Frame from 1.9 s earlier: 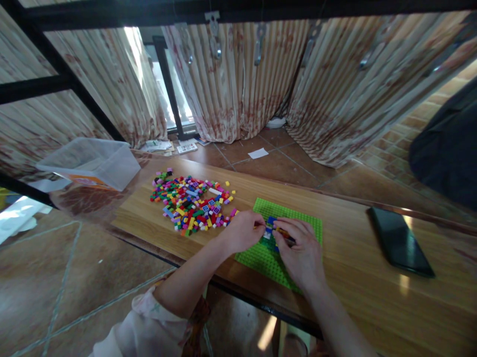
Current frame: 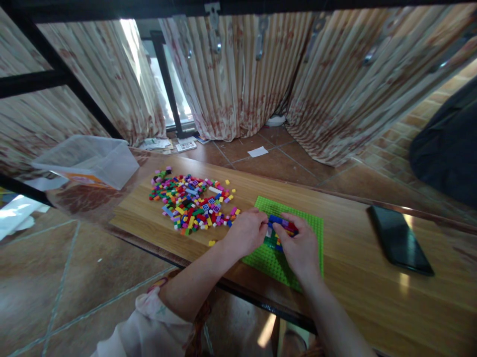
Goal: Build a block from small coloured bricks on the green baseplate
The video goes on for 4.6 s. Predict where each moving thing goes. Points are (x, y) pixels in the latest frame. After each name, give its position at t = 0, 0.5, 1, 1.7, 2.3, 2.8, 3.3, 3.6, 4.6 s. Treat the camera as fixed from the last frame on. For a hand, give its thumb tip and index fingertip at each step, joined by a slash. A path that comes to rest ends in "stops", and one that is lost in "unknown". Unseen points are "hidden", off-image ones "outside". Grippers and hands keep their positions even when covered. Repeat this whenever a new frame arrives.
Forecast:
small pale blue brick: hidden hidden hidden hidden (264, 218) (269, 225) stops
left hand: (265, 224)/(266, 230) (264, 223)/(266, 231) (242, 209)/(249, 214) (233, 218)/(241, 220) (261, 217)/(266, 221) (266, 221)/(267, 226) (264, 223)/(275, 216) (268, 217)/(271, 210) (272, 217)/(273, 218)
right hand: (276, 223)/(280, 216) (274, 222)/(275, 217) (289, 219)/(285, 217) (285, 220)/(283, 219) (286, 221)/(282, 220) (287, 221)/(282, 221) (286, 221)/(282, 220) (288, 221)/(285, 219) (298, 220)/(294, 218)

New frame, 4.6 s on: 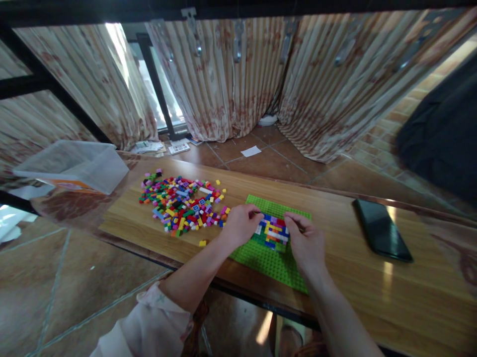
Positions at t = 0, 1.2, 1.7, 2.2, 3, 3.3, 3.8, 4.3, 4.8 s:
yellow brick: hidden (236, 215) (256, 223) (265, 234) (267, 231) (270, 232) (270, 234) stops
left hand: (262, 215)/(263, 216) (231, 215)/(237, 215) (252, 223)/(256, 229) (262, 232)/(263, 237) (268, 232)/(266, 237) (271, 233)/(266, 235) (263, 234)/(267, 234) (263, 235)/(268, 236) (266, 231)/(268, 233)
right hand: (285, 216)/(282, 215) (280, 218)/(277, 217) (282, 217)/(279, 216) (291, 215)/(286, 215) (289, 220)/(284, 217) (277, 237)/(275, 230) (275, 237)/(274, 237) stops

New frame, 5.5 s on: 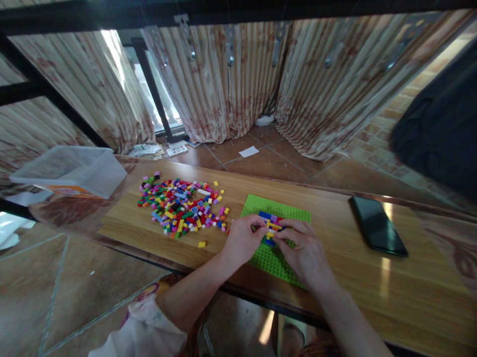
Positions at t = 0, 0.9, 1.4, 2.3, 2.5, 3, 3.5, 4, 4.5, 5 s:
pink brick: (222, 210) (222, 210) (222, 210) hidden hidden (251, 223) (268, 233) stops
left hand: (267, 228)/(267, 232) (228, 226)/(232, 227) (198, 248)/(203, 243) (220, 214)/(222, 214) (222, 216)/(222, 217) (249, 228)/(254, 226) (264, 232)/(277, 234) (260, 228)/(267, 230) (260, 231)/(265, 231) (262, 230)/(264, 234)
right hand: (276, 236)/(272, 241) (274, 239)/(277, 218) (276, 235)/(275, 217) (273, 235)/(274, 219) (274, 236)/(273, 219) (277, 231)/(275, 216) (275, 236)/(269, 228) (275, 233)/(270, 231) stops

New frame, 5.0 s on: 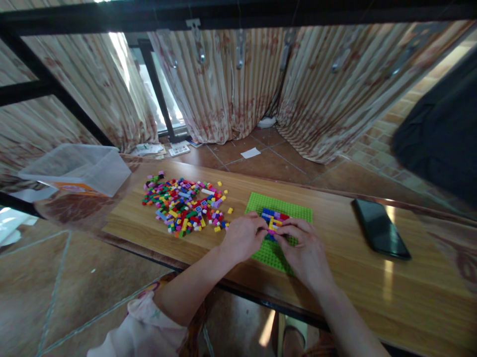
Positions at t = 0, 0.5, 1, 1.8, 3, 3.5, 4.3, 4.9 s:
left hand: (265, 230)/(267, 234) (267, 232)/(266, 236) (254, 221)/(259, 223) (226, 222)/(233, 223) (201, 196)/(206, 198) (211, 204)/(212, 209) (189, 195)/(197, 194) (191, 210)/(200, 206)
right hand: (276, 233)/(275, 234) (276, 234)/(273, 238) (282, 229)/(278, 229) (283, 228)/(280, 229) (280, 230)/(278, 230) (280, 231)/(278, 230) (285, 230)/(284, 230) (282, 234)/(283, 231)

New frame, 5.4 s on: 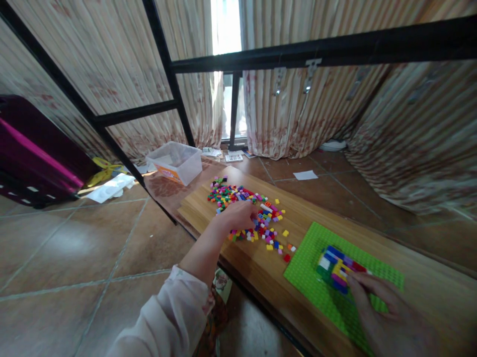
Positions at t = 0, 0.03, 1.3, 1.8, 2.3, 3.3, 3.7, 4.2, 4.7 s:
light blue brick: hidden hidden (338, 276) (365, 287) (354, 286) (349, 284) stops
left hand: (252, 226)/(255, 224) (252, 225)/(255, 225) (338, 278)/(341, 279) (358, 286)/(363, 285) (332, 263)/(332, 266) (333, 266)/(333, 269) (334, 270)/(334, 271) (334, 273)/(334, 270) (339, 275)/(340, 271)
right hand: (353, 283)/(346, 278) (353, 283)/(346, 278) (377, 293)/(364, 284) (376, 296)/(365, 284) (363, 291)/(354, 283) (360, 276)/(367, 269) (358, 277)/(363, 267) (358, 277)/(359, 263) (362, 279)/(361, 266)

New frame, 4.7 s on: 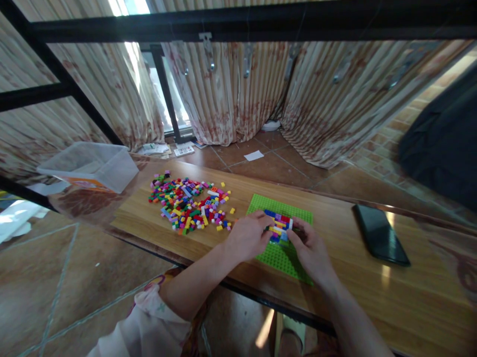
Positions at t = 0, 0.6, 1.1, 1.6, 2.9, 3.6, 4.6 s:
small white brick: hidden (240, 221) (240, 221) (240, 222) (284, 230) hidden hidden
left hand: (272, 233)/(273, 229) (282, 241)/(281, 241) (280, 245)/(280, 242) (237, 221)/(240, 225) (277, 231)/(281, 220) (267, 228)/(272, 221) (266, 231)/(273, 223)
right hand: (288, 229)/(288, 220) (285, 229)/(289, 219) (287, 229)/(288, 218) (289, 227)/(289, 222) (287, 233)/(283, 233) (281, 236)/(277, 237) (280, 237)/(278, 239)

